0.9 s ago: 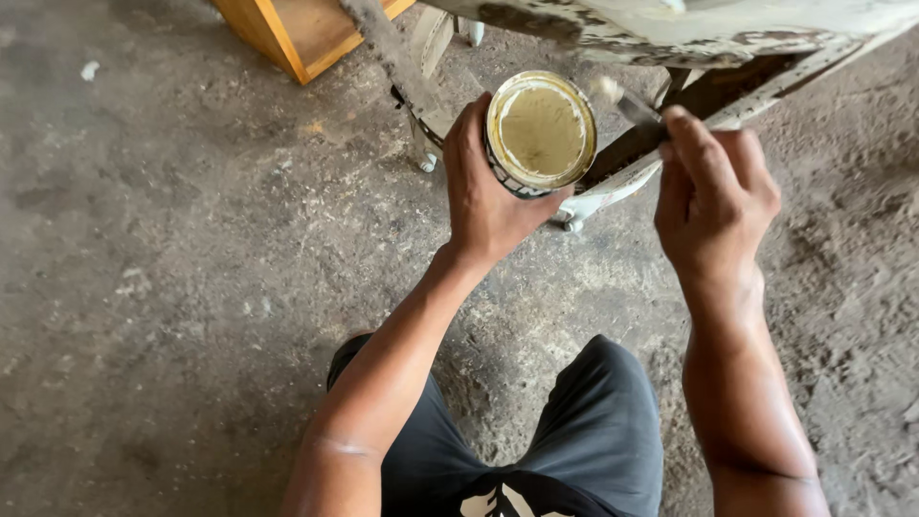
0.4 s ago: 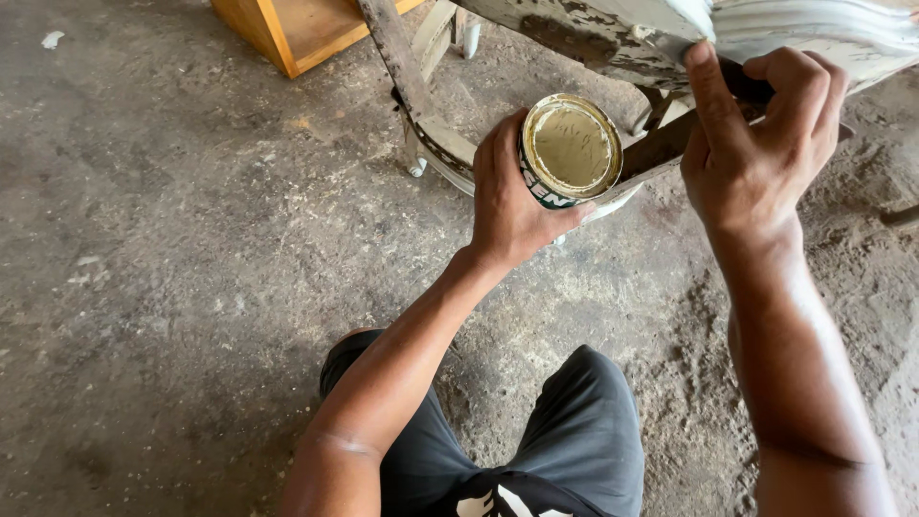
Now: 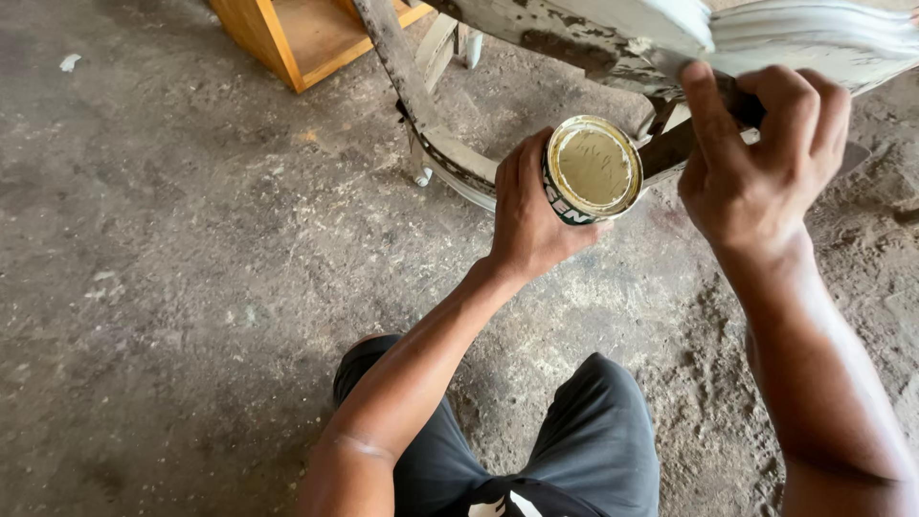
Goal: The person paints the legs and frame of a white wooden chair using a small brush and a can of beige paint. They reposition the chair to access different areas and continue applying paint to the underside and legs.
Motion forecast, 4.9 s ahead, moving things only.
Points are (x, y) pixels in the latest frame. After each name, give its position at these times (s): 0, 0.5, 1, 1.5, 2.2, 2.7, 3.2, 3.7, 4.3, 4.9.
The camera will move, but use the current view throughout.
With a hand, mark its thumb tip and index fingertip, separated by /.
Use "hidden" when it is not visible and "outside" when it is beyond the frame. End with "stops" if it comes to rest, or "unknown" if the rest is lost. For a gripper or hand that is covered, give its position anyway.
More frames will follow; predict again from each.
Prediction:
green and yellow can of beige paint: (589, 172) (590, 174) (588, 184) (580, 191) (575, 193) (577, 191) (572, 179) (492, 137) (497, 132) (495, 146)
narrow putty knife with dark handle: (738, 98) (729, 98) (801, 149) (772, 113) (796, 118) (758, 112) (775, 77) (592, 63) (610, 23) (542, 168)
left hand: (607, 218)/(551, 130) (604, 221)/(555, 131) (598, 228)/(553, 141) (581, 237)/(540, 149) (578, 241)/(538, 152) (582, 237)/(543, 150) (590, 223)/(541, 138) (524, 174)/(445, 98) (527, 176)/(446, 97) (540, 181)/(469, 102)
right hand: (723, 106)/(701, 63) (729, 92)/(687, 53) (782, 171)/(806, 148) (745, 129)/(798, 113) (764, 129)/(815, 109) (746, 138)/(773, 112) (758, 108)/(782, 81) (581, 79)/(564, 60) (598, 14)/outside (569, 168)/(541, 158)

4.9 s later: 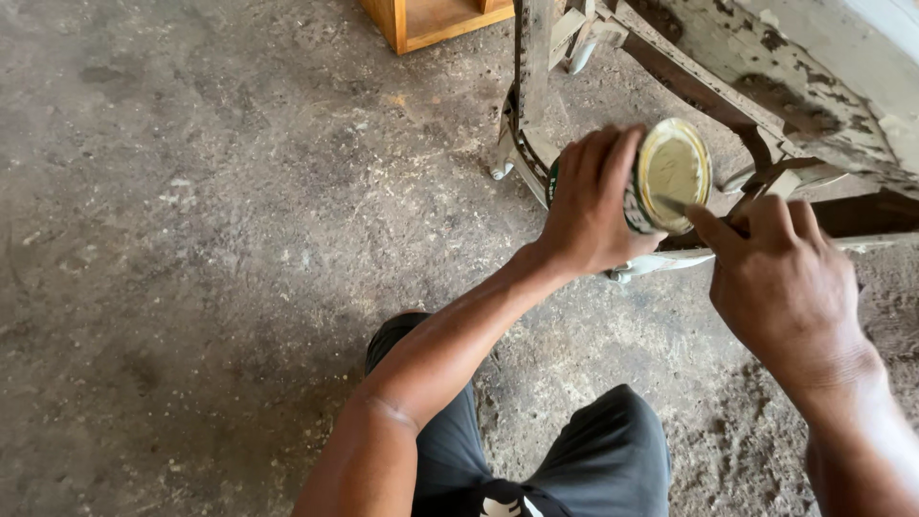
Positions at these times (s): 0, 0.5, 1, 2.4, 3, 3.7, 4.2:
green and yellow can of beige paint: (649, 178) (625, 237) hidden hidden hidden hidden hidden
narrow putty knife with dark handle: (696, 214) (828, 378) outside hidden hidden hidden hidden
left hand: (669, 222)/(636, 126) (640, 282)/(612, 183) unknown
right hand: (730, 224)/(697, 204) (862, 415)/(835, 382) outside unknown

